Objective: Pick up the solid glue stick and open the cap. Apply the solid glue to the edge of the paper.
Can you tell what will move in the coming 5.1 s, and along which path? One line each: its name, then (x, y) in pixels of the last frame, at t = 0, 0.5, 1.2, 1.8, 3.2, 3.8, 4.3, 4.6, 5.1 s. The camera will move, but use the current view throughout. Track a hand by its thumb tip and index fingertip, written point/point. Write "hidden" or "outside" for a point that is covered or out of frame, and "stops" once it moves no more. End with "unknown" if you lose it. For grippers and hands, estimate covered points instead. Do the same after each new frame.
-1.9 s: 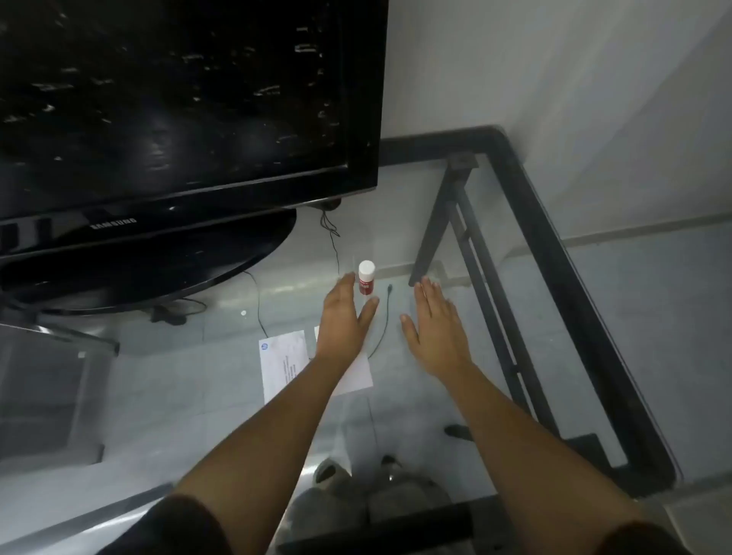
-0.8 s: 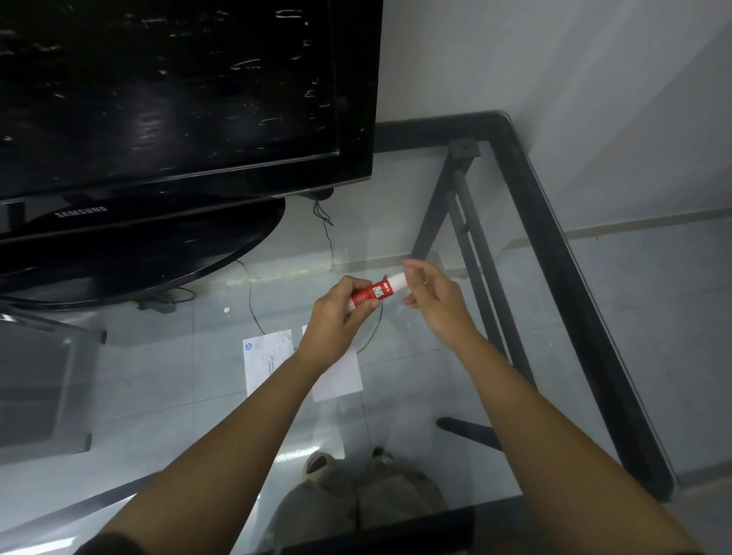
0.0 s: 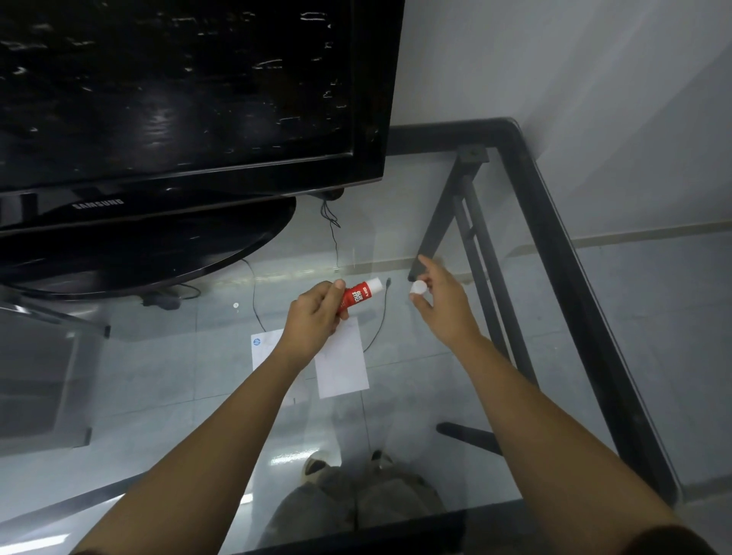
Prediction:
red and white glue stick: (356, 294) (364, 288) (364, 278) (365, 273) (361, 271) (339, 270) (273, 325) (283, 361) (318, 382)
left hand: (340, 282)/(347, 302) (341, 271)/(346, 291) (357, 303)/(344, 289) (348, 294)/(350, 279) (339, 289)/(343, 280) (324, 288)/(322, 268) (247, 318)/(264, 317) (300, 362)/(291, 348) (330, 395)/(327, 381)
right hand: (408, 297)/(418, 260) (377, 283)/(372, 289) (378, 266)/(368, 267) (376, 261)/(373, 263) (376, 260)/(369, 258) (353, 280)/(363, 249) (352, 394)/(353, 344) (353, 401)/(358, 346) (350, 402)/(359, 343)

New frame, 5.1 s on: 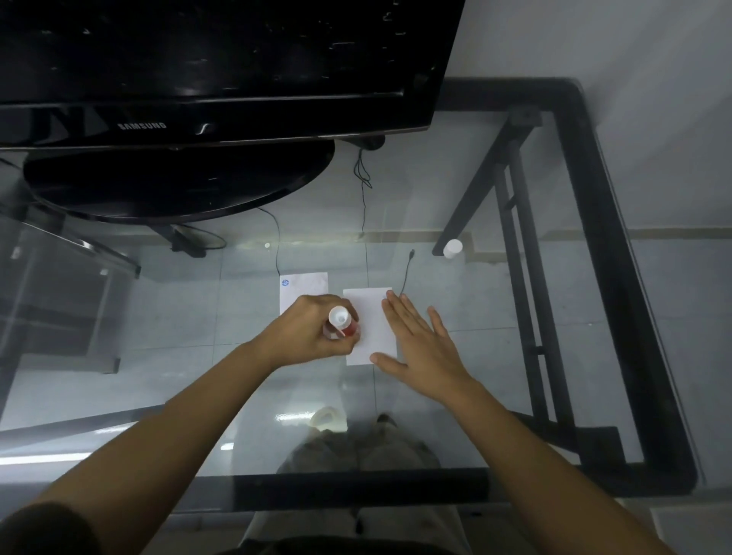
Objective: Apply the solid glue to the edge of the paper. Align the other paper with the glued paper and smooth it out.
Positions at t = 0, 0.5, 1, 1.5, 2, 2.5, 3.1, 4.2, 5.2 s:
red and white glue stick: (344, 325) (346, 329) (353, 315) (358, 284) (364, 284) (372, 279) (369, 276) (335, 275) (405, 231)
left hand: (355, 340)/(353, 327) (360, 344)/(358, 331) (366, 328)/(363, 317) (373, 304)/(368, 295) (378, 298)/(373, 290) (386, 295)/(380, 288) (381, 298)/(376, 290) (351, 289)/(348, 282) (411, 247)/(404, 221)
right hand: (372, 352)/(386, 296) (370, 352)/(389, 293) (371, 351)/(391, 293) (371, 350)/(394, 291) stops

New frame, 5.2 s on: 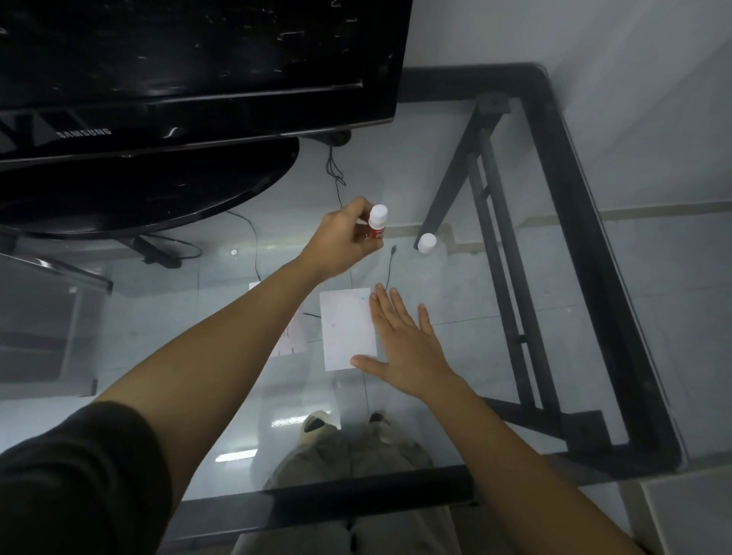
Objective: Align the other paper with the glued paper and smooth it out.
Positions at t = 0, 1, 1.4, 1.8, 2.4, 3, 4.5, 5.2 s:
blank white paper: (349, 328) (349, 326) (364, 299) (373, 290) (326, 314) stops
printed paper with blue logo: (284, 326) (284, 326) (266, 330) (309, 322) hidden hidden hidden hidden
left hand: (383, 243)/(374, 217) (336, 303)/(325, 281) (299, 297)/(293, 280) (299, 335)/(298, 314) (308, 295)/(305, 308) (305, 298)/(284, 278) (308, 296)/(282, 278) (323, 364)/(317, 311)
right hand: (350, 353)/(375, 288) (350, 348)/(372, 293) (372, 315)/(379, 305) (377, 316)/(378, 296) (311, 357)/(329, 311) (347, 291)/(356, 282) (341, 298)/(343, 273) (335, 326)/(337, 281)

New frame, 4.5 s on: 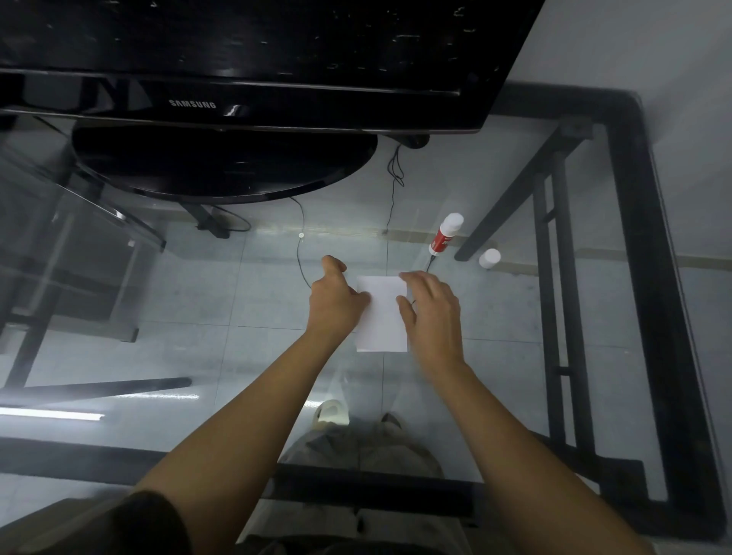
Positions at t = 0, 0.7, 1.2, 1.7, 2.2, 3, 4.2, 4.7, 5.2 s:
left hand: (365, 290)/(343, 269) (373, 358)/(373, 307) (366, 323)/(365, 284) (365, 323)/(362, 285) (366, 323)/(363, 285) (372, 336)/(373, 298) (370, 316)/(367, 279) (397, 290)/(389, 253) (456, 243)/(439, 231)
right hand: (397, 298)/(402, 274) (387, 324)/(395, 280) (389, 324)/(399, 280) (396, 356)/(397, 311) (388, 327)/(390, 285) (391, 332)/(401, 284) (392, 332)/(405, 285) (440, 312)/(470, 278) (456, 315)/(492, 286)

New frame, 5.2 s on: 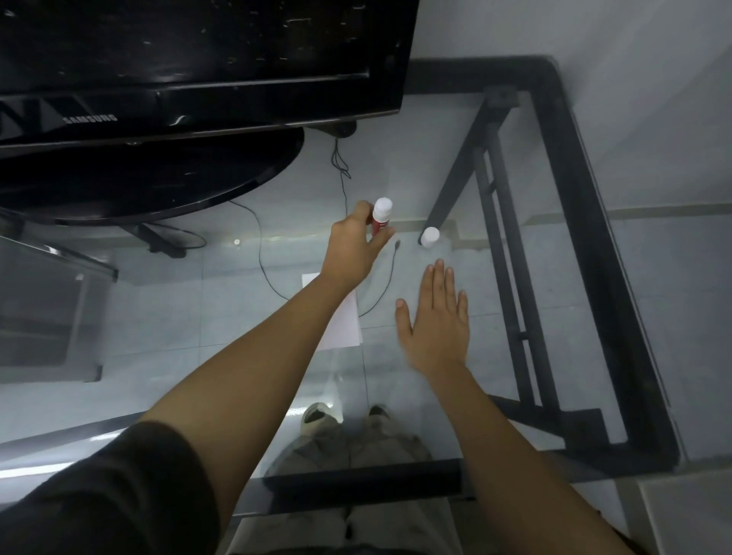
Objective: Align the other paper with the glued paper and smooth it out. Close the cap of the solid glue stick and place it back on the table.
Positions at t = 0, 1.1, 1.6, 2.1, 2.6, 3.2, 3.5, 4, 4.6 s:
red and white glue stick: (380, 222) (376, 255) (373, 249) (373, 256) (373, 246) (364, 248) (371, 238) stops
left hand: (391, 226)/(375, 216) (342, 250)/(359, 268) (369, 277)/(348, 254) (352, 264)/(361, 288) (344, 254)/(359, 282) (341, 248)/(345, 291) (343, 236)/(356, 262) (341, 232)/(355, 266) (369, 263)/(354, 241)
right hand: (404, 298)/(436, 264) (389, 237)/(379, 244) (389, 234)/(379, 239) (389, 239)/(377, 242) (388, 232)/(373, 235) (383, 231)/(370, 229) (389, 226)/(372, 227) (391, 220)/(375, 220) (398, 223)/(384, 226)

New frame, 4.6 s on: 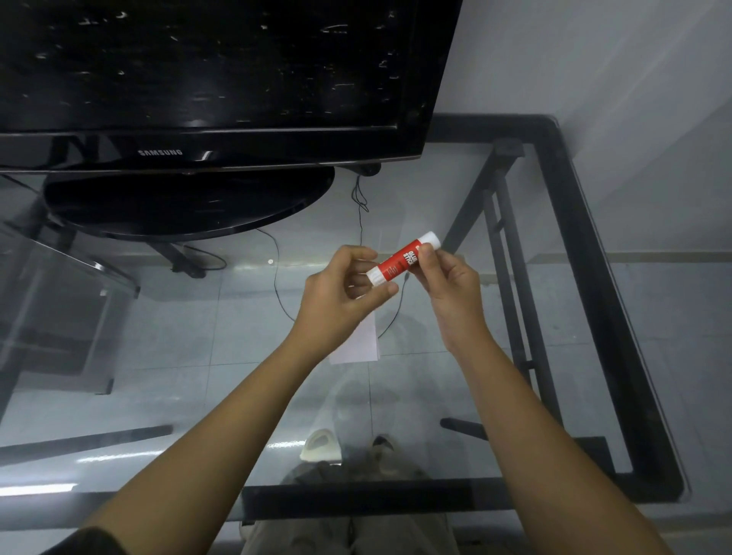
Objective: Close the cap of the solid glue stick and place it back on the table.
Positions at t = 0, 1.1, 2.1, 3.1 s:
red and white glue stick: (400, 261) (383, 249) (391, 255) (429, 271)
white glue stick cap: hidden (428, 234) (421, 240) (436, 259)
left hand: (394, 282)/(381, 263) (372, 274)/(363, 260) (383, 269)/(372, 242) (310, 335)/(293, 304)
right hand: (421, 248)/(408, 251) (430, 241)/(428, 229) (422, 239)/(422, 227) (417, 271)/(426, 261)

